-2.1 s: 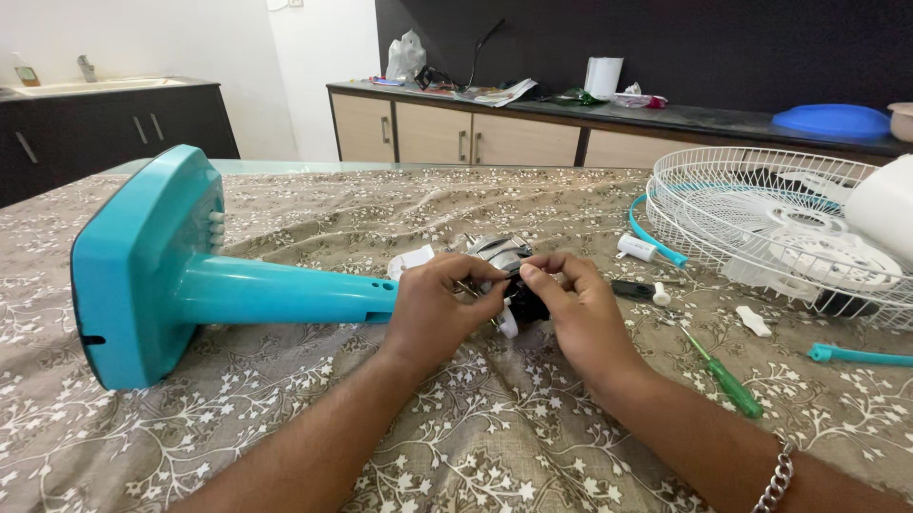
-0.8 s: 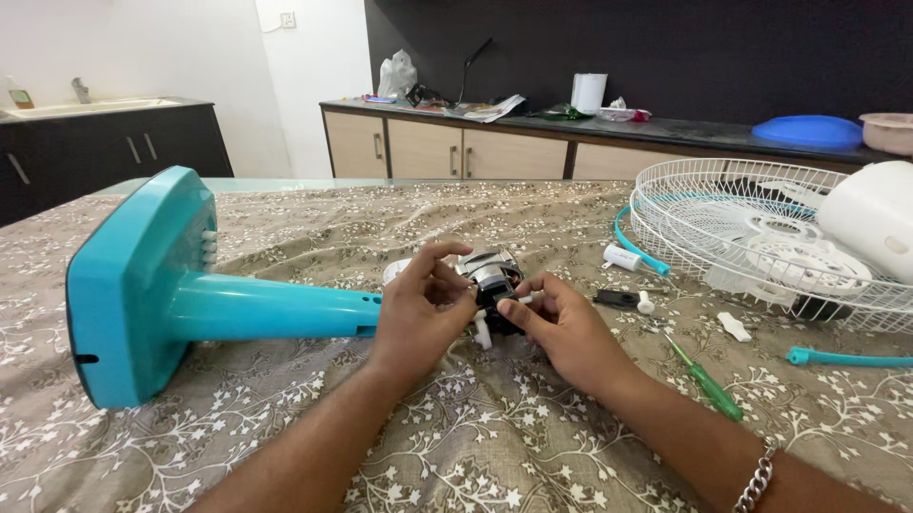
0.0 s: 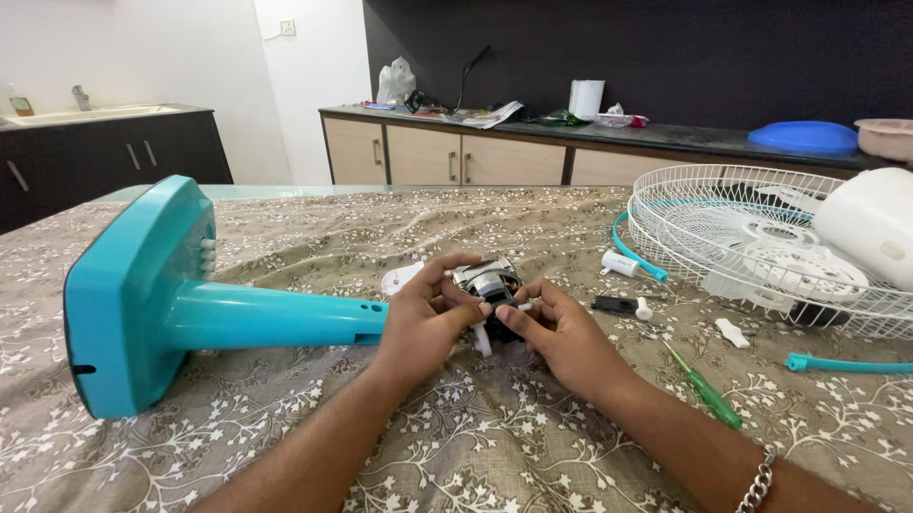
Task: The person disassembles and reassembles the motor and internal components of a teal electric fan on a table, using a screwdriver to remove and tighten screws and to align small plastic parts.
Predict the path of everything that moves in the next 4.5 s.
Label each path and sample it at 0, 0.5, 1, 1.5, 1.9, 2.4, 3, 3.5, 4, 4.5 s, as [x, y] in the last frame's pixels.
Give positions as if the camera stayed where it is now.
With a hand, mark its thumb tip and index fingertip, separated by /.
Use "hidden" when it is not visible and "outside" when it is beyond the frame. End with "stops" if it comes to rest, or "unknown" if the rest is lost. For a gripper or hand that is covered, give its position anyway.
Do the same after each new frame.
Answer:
green-handled screwdriver: [708, 390] [708, 390] [708, 390] [708, 390] [714, 397] [722, 404] [642, 276] [552, 239] [539, 260] [556, 261]
left hand: [481, 311]/[478, 261] [482, 308]/[480, 272] [481, 317]/[475, 272] [479, 307]/[505, 269] [487, 308]/[506, 278] [500, 359]/[489, 252] [512, 363]/[499, 264] [500, 333]/[474, 256] [497, 322]/[471, 249] [485, 331]/[478, 249]
right hand: [505, 313]/[512, 311] [510, 309]/[520, 315] [503, 323]/[515, 321] [512, 321]/[514, 318] [551, 287]/[550, 297] [666, 380]/[689, 359] [638, 276]/[630, 294] [554, 233]/[542, 242] [491, 293]/[523, 274] [510, 271]/[540, 281]

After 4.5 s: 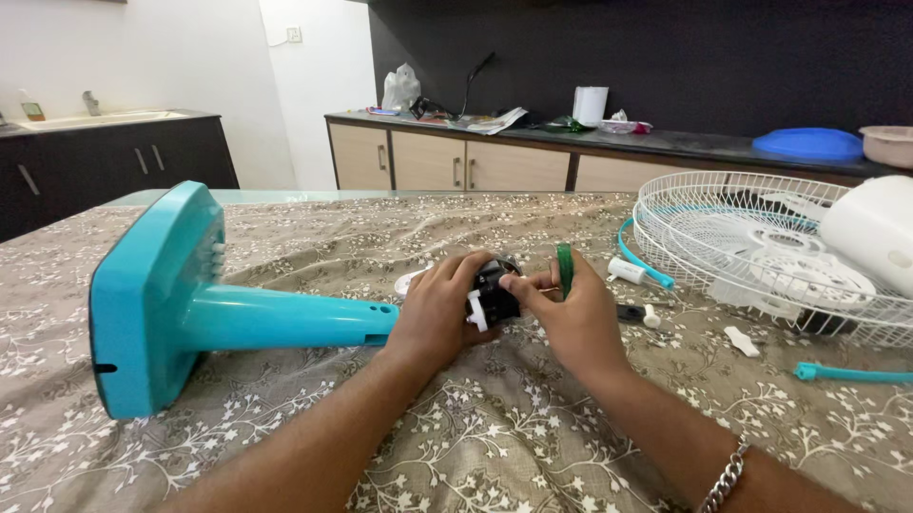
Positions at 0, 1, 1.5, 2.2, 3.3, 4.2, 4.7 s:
black and silver fan motor assembly: [494, 292] [511, 291] [516, 295] [503, 290] [494, 294] [485, 316] [492, 305]
green-handled screwdriver: [565, 268] [556, 240] [547, 239] [525, 241] [493, 249] hidden hidden
left hand: [491, 337]/[485, 256] [516, 341]/[494, 239] [517, 343]/[501, 241] [518, 330]/[482, 256] [510, 334]/[476, 262] [511, 345]/[472, 275] [505, 342]/[474, 262]
right hand: [517, 278]/[547, 288] [533, 238]/[547, 232] [515, 240]/[542, 243] [494, 247]/[529, 207] [512, 252]/[492, 213] [467, 286]/[449, 263] [483, 273]/[483, 240]

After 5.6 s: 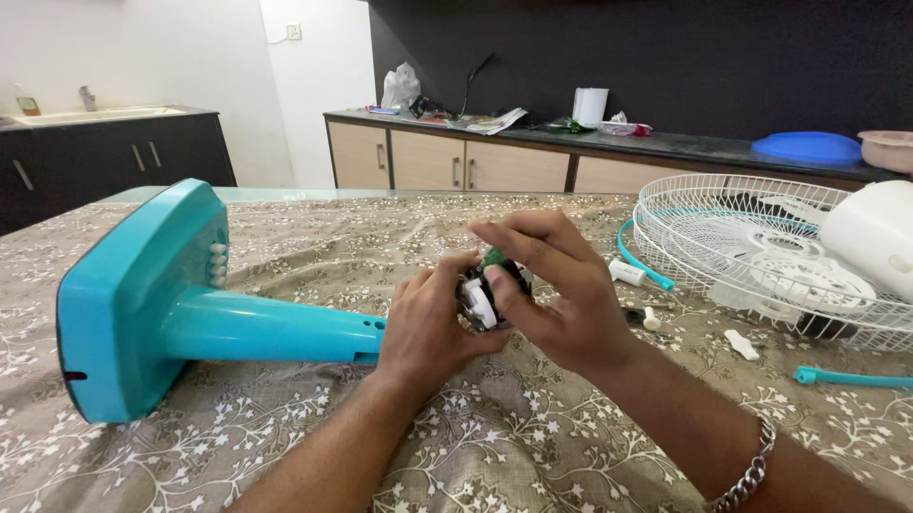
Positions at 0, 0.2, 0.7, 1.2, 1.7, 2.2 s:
green-handled screwdriver: [494, 261] [495, 260] [499, 260] [503, 259] [505, 246] [519, 229]
right hand: [492, 275]/[478, 235] [483, 272]/[471, 232] [486, 274]/[475, 238] [503, 270]/[494, 229] [502, 260]/[493, 204] [512, 240]/[513, 181]

